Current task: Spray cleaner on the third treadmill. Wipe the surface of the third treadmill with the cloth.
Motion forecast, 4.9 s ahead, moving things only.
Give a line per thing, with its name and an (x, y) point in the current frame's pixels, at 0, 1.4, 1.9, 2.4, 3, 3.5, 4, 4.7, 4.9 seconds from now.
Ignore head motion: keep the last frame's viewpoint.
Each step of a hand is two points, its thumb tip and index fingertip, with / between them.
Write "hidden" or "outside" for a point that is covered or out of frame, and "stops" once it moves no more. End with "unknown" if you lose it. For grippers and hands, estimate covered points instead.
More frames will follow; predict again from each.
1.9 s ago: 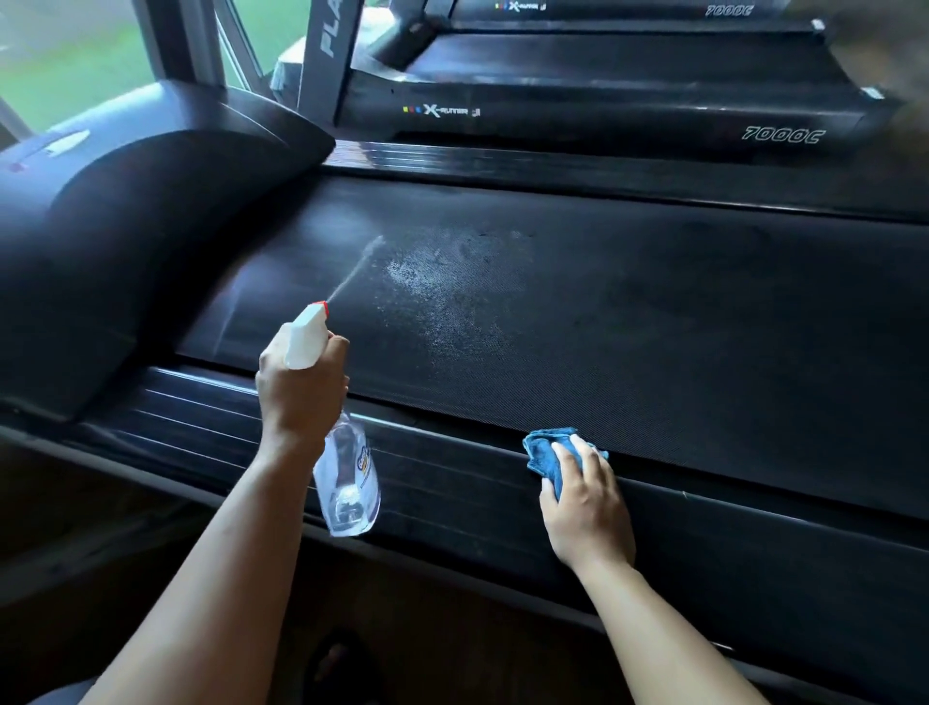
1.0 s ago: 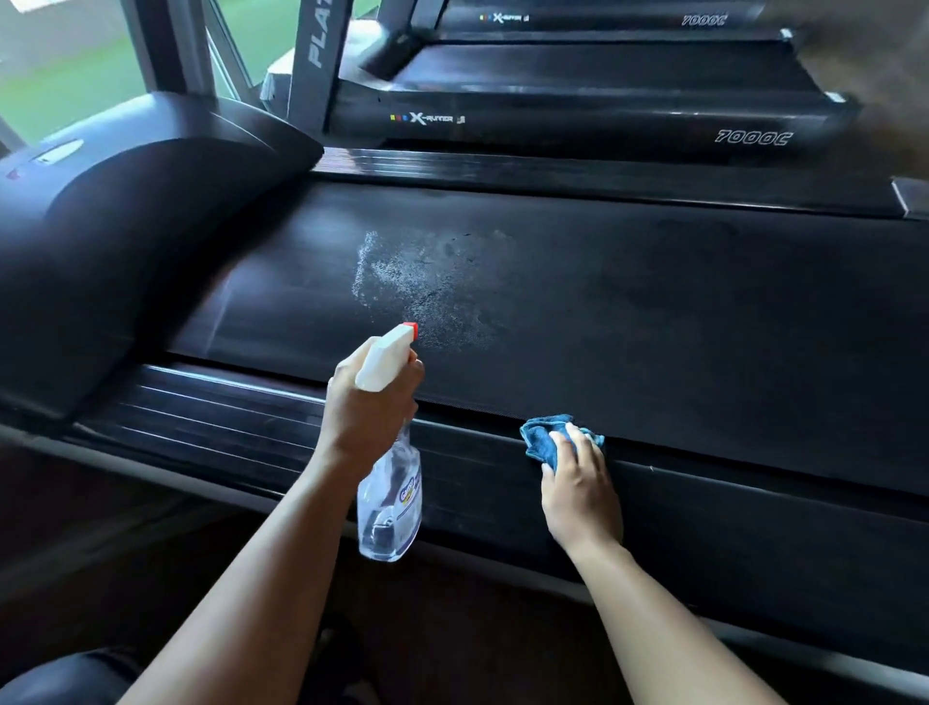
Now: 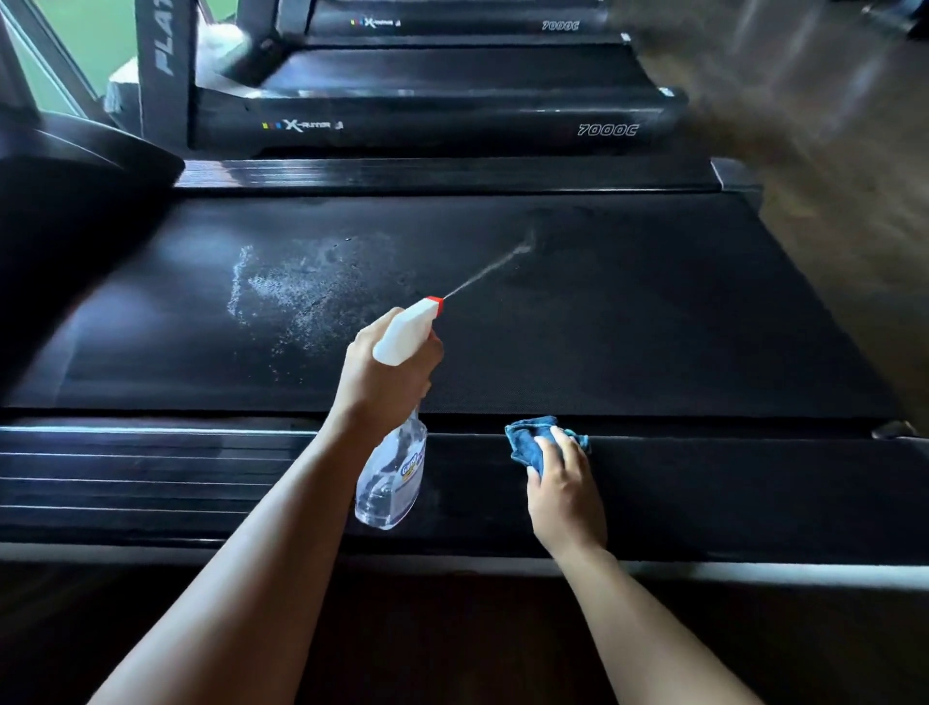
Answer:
clear spray bottle with white and red trigger head: (395, 440) (448, 497) (359, 457) (231, 411) (59, 418) (48, 429) (39, 433) stops
blue cleaning cloth: (536, 443) (536, 443) (536, 443) (536, 443) (536, 443) (536, 443) (536, 443) (269, 421) (247, 400)
left hand: (434, 345)/(433, 341) (518, 422)/(511, 419) (391, 381)/(387, 367) (238, 344)/(222, 314) (39, 349)/(11, 329) (23, 373)/outside (207, 454)/(163, 429) (291, 419)/(289, 408) (260, 405)/(263, 391)
right hand: (530, 482)/(540, 447) (545, 490)/(555, 453) (506, 469)/(513, 439) (383, 440)/(386, 408) (261, 449)/(258, 417) (235, 463)/(250, 422) (325, 464)/(334, 428) (383, 418)/(391, 392) (375, 408)/(388, 384)

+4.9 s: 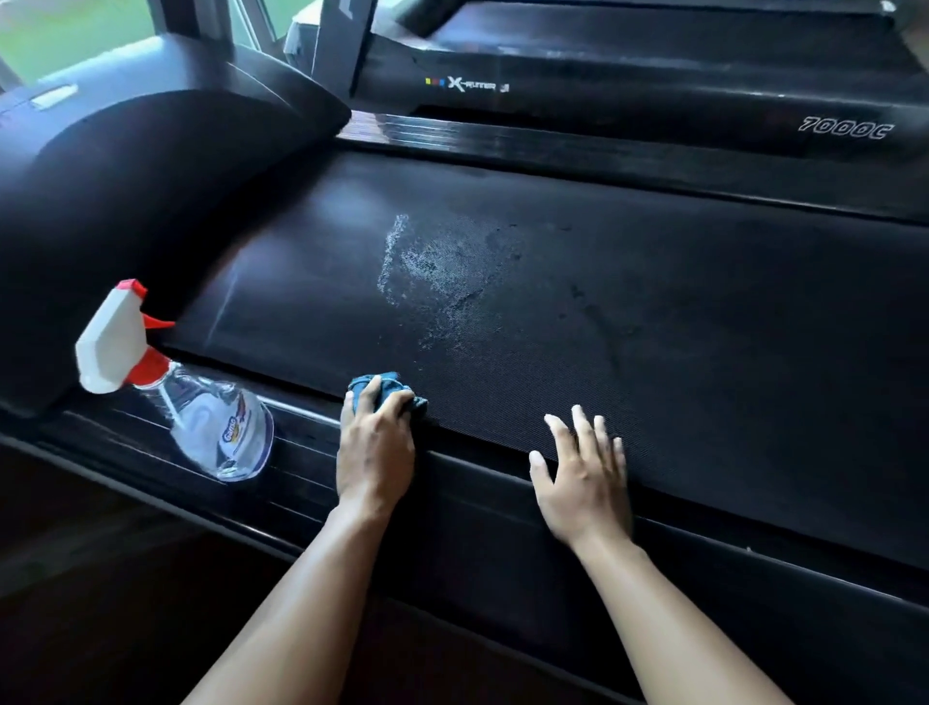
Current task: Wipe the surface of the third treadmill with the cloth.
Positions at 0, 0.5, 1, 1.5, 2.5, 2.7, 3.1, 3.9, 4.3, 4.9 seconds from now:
blue cleaning cloth: (383, 394) (374, 328) (500, 366) (432, 317) (509, 363) (426, 358) (453, 319) (467, 303) (371, 288) (457, 319)
left hand: (403, 413)/(407, 395) (394, 340)/(385, 316) (494, 399)/(501, 369) (444, 336)/(441, 309) (501, 396)/(512, 368) (430, 382)/(430, 349) (461, 347)/(453, 321) (461, 342)/(466, 340) (384, 305)/(382, 288) (455, 347)/(462, 335)
right hand: (536, 454)/(549, 421) (533, 448)/(552, 411) (536, 452)/(551, 408) (536, 451)/(551, 409) (538, 451)/(552, 410) (537, 450)/(551, 408) (536, 450)/(551, 409) (515, 380)/(525, 355) (515, 366)/(529, 337) (517, 364)/(530, 336)

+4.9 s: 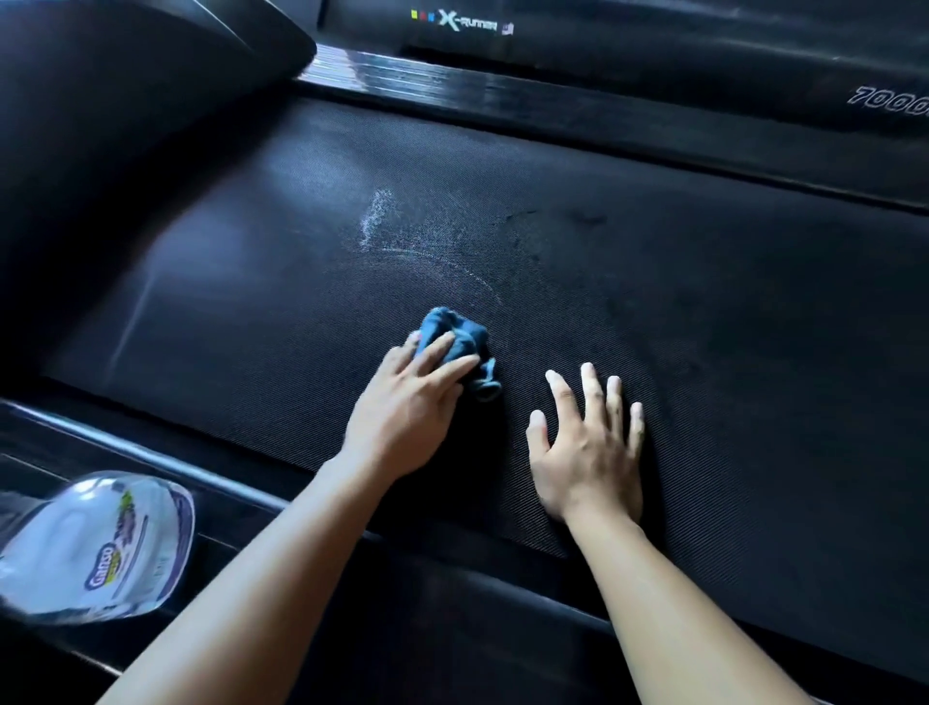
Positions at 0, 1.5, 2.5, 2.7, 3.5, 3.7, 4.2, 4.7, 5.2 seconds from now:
blue cleaning cloth: (457, 343) (436, 352) (284, 311) (341, 310) (313, 280) (186, 301) (172, 237) (271, 295) (354, 255)
left hand: (456, 390)/(464, 367) (438, 396)/(444, 370) (308, 329)/(297, 304) (357, 343)/(356, 317) (325, 307)/(324, 277) (212, 316)/(198, 293) (193, 255)/(181, 230) (290, 324)/(287, 297) (365, 286)/(370, 266)
right hand: (541, 416)/(557, 373) (537, 419)/(554, 376) (411, 360)/(416, 327) (405, 364)/(409, 327) stops

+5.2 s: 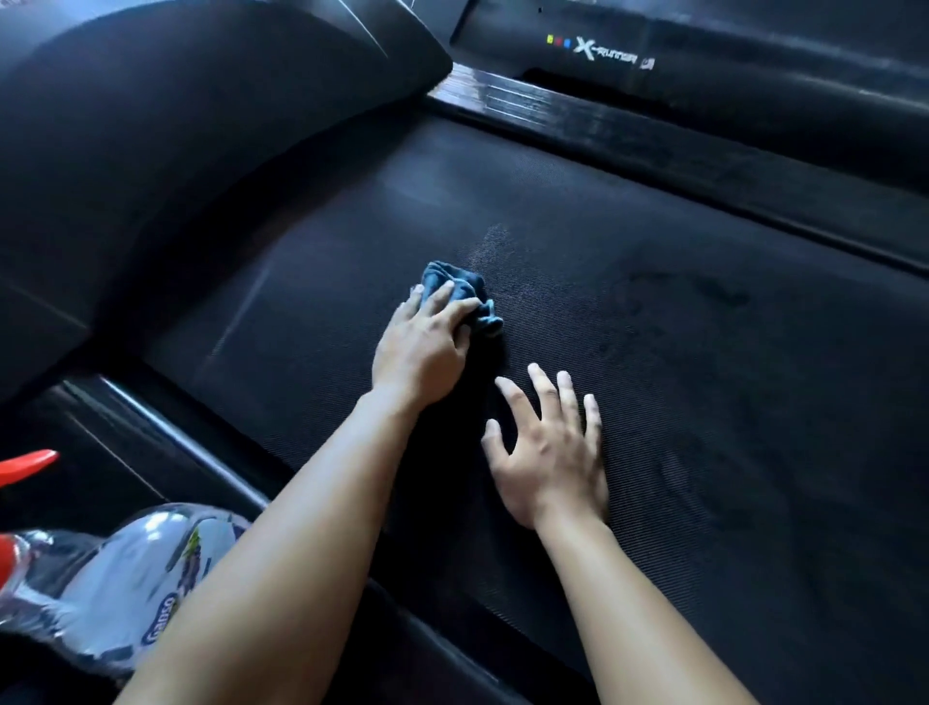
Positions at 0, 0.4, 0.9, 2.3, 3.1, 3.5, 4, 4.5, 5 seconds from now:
blue cleaning cloth: (460, 294) (388, 333) (616, 434) (593, 377) (628, 370) (552, 466) (731, 441) (620, 466) (776, 584)
left hand: (466, 330)/(472, 306) (427, 372)/(408, 352) (619, 492)/(607, 470) (594, 413)/(594, 369) (627, 409)/(626, 366) (541, 515)/(544, 461) (735, 483)/(737, 427) (615, 510)/(618, 453) (754, 645)/(771, 582)
right hand: (493, 424)/(502, 378) (532, 445)/(542, 398) (724, 562)/(744, 513) (722, 557)/(743, 503) (722, 557)/(744, 503) (729, 557)/(744, 503) (866, 653)/(889, 602) (887, 669)/(908, 608) (893, 670)/(906, 607)

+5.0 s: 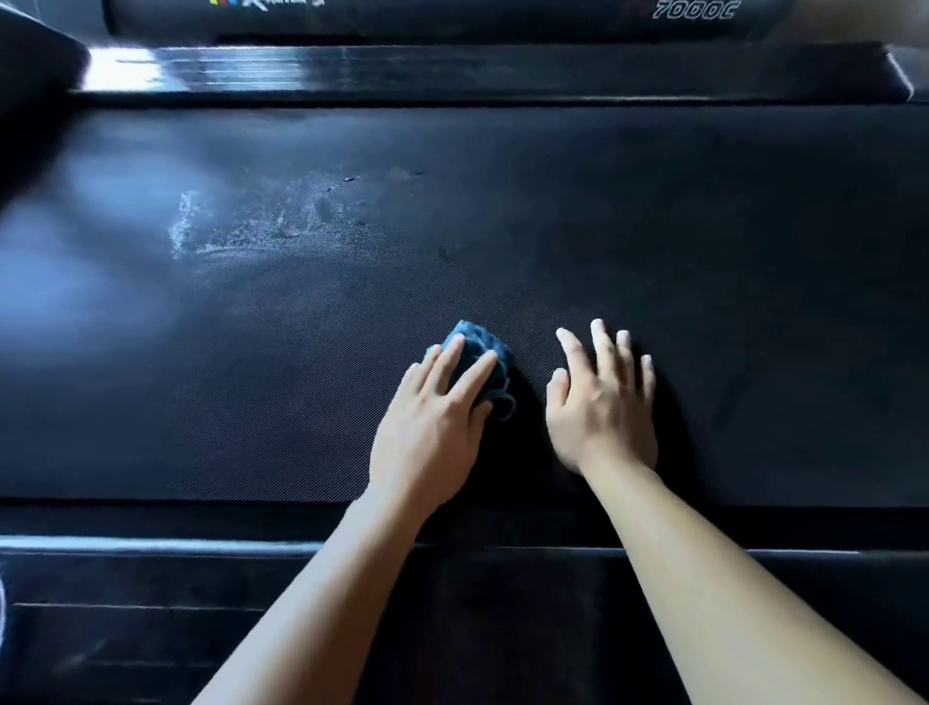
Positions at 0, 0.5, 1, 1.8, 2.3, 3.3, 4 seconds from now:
blue cleaning cloth: (479, 360) (486, 305) (424, 310) (487, 279) (479, 336) (505, 296) (471, 340)
left hand: (478, 409)/(479, 362) (497, 338)/(489, 296) (438, 343)/(424, 303) (500, 311)/(488, 272) (480, 375)/(478, 330) (515, 329)/(504, 289) (471, 376)/(465, 330)
right hand: (564, 374)/(568, 333) (565, 375)/(568, 334) (567, 375)/(569, 333) (571, 379)/(568, 336) (681, 389)/(674, 358) (706, 391)/(711, 351) (706, 389)/(709, 350)

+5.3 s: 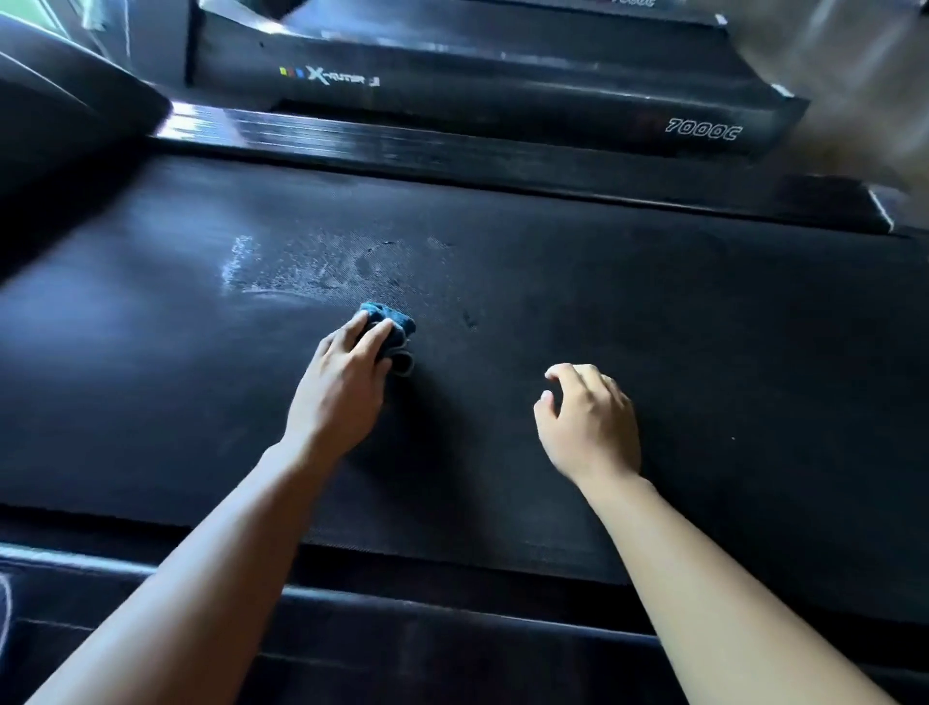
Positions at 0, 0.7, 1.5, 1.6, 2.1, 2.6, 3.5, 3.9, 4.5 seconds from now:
blue cleaning cloth: (388, 330) (137, 270) (101, 214) (130, 200) (246, 212) (120, 182) (87, 237) (154, 216) (146, 264)
left hand: (380, 366)/(383, 325) (143, 285)/(139, 267) (102, 223)/(96, 205) (133, 206)/(133, 193) (248, 228)/(249, 202) (123, 188)/(115, 172) (100, 250)/(80, 229) (167, 231)/(156, 210) (159, 278)/(143, 256)
right hand: (552, 400)/(552, 385) (313, 284)/(321, 266) (290, 263)/(303, 238) (290, 263)/(303, 237) (290, 263)/(302, 236) (290, 262)/(303, 235) (289, 261)/(302, 233) (288, 263)/(302, 233) (296, 256)/(304, 240)

